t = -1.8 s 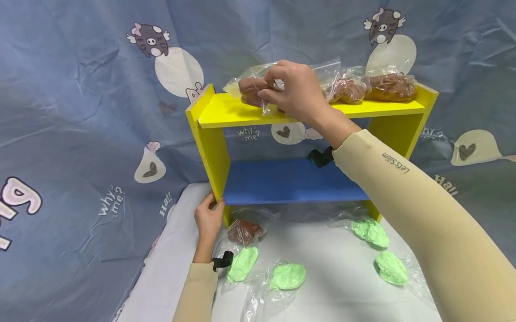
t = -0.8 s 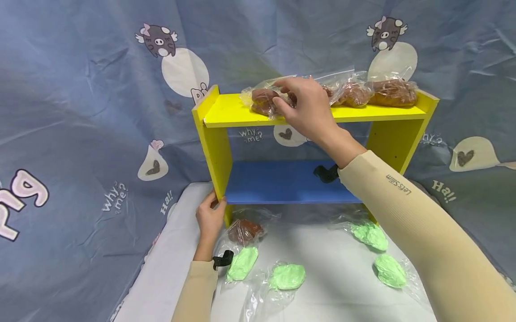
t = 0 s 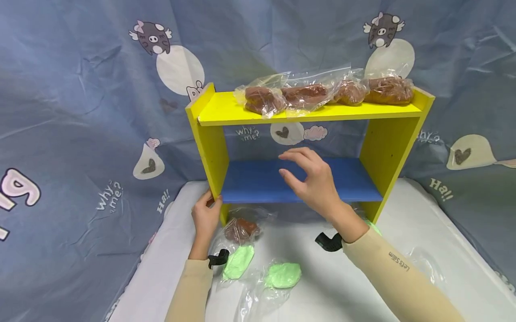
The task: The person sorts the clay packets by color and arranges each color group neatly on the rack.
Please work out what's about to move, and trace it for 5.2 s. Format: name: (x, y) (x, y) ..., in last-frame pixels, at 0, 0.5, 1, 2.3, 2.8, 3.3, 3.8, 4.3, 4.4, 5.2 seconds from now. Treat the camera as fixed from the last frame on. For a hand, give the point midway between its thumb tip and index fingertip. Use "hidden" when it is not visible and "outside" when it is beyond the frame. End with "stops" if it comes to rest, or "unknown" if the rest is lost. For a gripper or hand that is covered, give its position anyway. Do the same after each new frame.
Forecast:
brown clay packet: (241, 230) (241, 230) (241, 230) (250, 231) (263, 224) (252, 214) (242, 172) (236, 110) (236, 96) (232, 93)
right hand: (274, 165) (254, 205) (241, 220) (254, 229) (266, 223) (266, 209) (261, 169) (253, 104) (252, 91) (234, 83)

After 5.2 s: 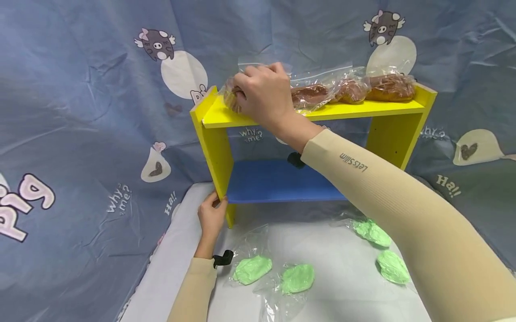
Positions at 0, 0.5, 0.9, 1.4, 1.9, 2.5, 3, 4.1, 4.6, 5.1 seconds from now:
brown clay packet: (234, 96) (225, 103) (224, 104) (224, 103) stops
green clay packet: (252, 269) (252, 269) (252, 269) (252, 269) (252, 269) (252, 269) (252, 269) (252, 269) (252, 269) (262, 265)
left hand: (220, 193) (220, 193) (221, 194) (221, 193) (220, 193) (220, 193) (220, 195) (225, 214) (248, 258) (255, 265)
right hand: (236, 86) (230, 102) (232, 110) (231, 103) (254, 116) (284, 154) (317, 174) (350, 195) stops

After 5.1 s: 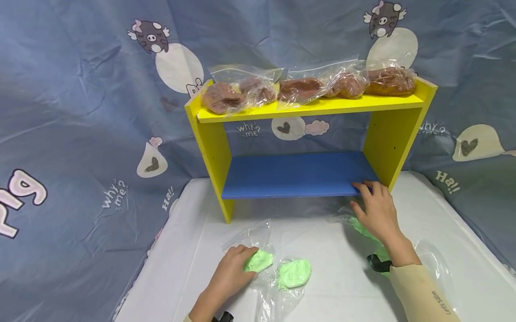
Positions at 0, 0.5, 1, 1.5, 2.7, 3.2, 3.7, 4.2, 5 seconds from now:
green clay packet: (258, 261) (261, 262) (259, 253) (256, 236) (255, 182) (252, 181) (247, 181) (244, 181) (238, 181)
left hand: (251, 261) (253, 261) (252, 253) (250, 236) (245, 178) (248, 181) (242, 181) (239, 182) (264, 200)

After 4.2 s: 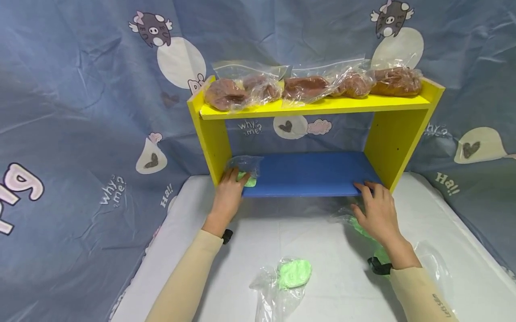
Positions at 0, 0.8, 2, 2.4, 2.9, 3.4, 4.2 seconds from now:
green clay packet: (294, 274) (294, 274) (294, 274) (292, 277) (289, 261) (292, 241) (274, 178)
left hand: (240, 181) (265, 199) (303, 274) (296, 273) (293, 249) (282, 233) (261, 177)

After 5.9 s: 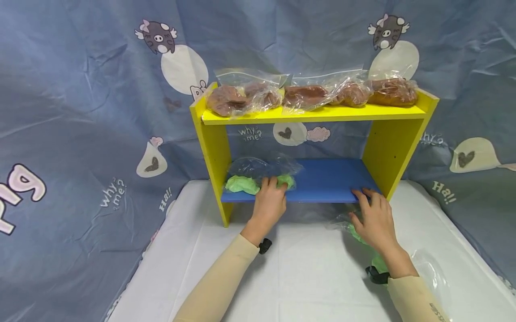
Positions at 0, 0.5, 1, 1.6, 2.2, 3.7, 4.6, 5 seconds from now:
green clay packet: (356, 233) (356, 233) (356, 233) (356, 233) (359, 236) (356, 240) (359, 217) (353, 193)
left hand: (280, 190) (282, 190) (247, 176) (208, 180) (215, 191) stops
right hand: (347, 203) (347, 204) (354, 209) (360, 231) (354, 238) (351, 237) (354, 215) (350, 190)

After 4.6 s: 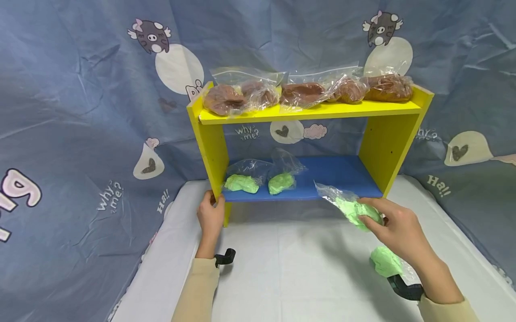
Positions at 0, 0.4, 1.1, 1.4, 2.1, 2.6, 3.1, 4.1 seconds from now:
green clay packet: (358, 213) (352, 189) (323, 174) (313, 177) (310, 178) (314, 180) stops
right hand: (353, 211) (348, 187) (320, 171) (309, 175) (305, 178) (311, 183) (337, 200) (370, 246)

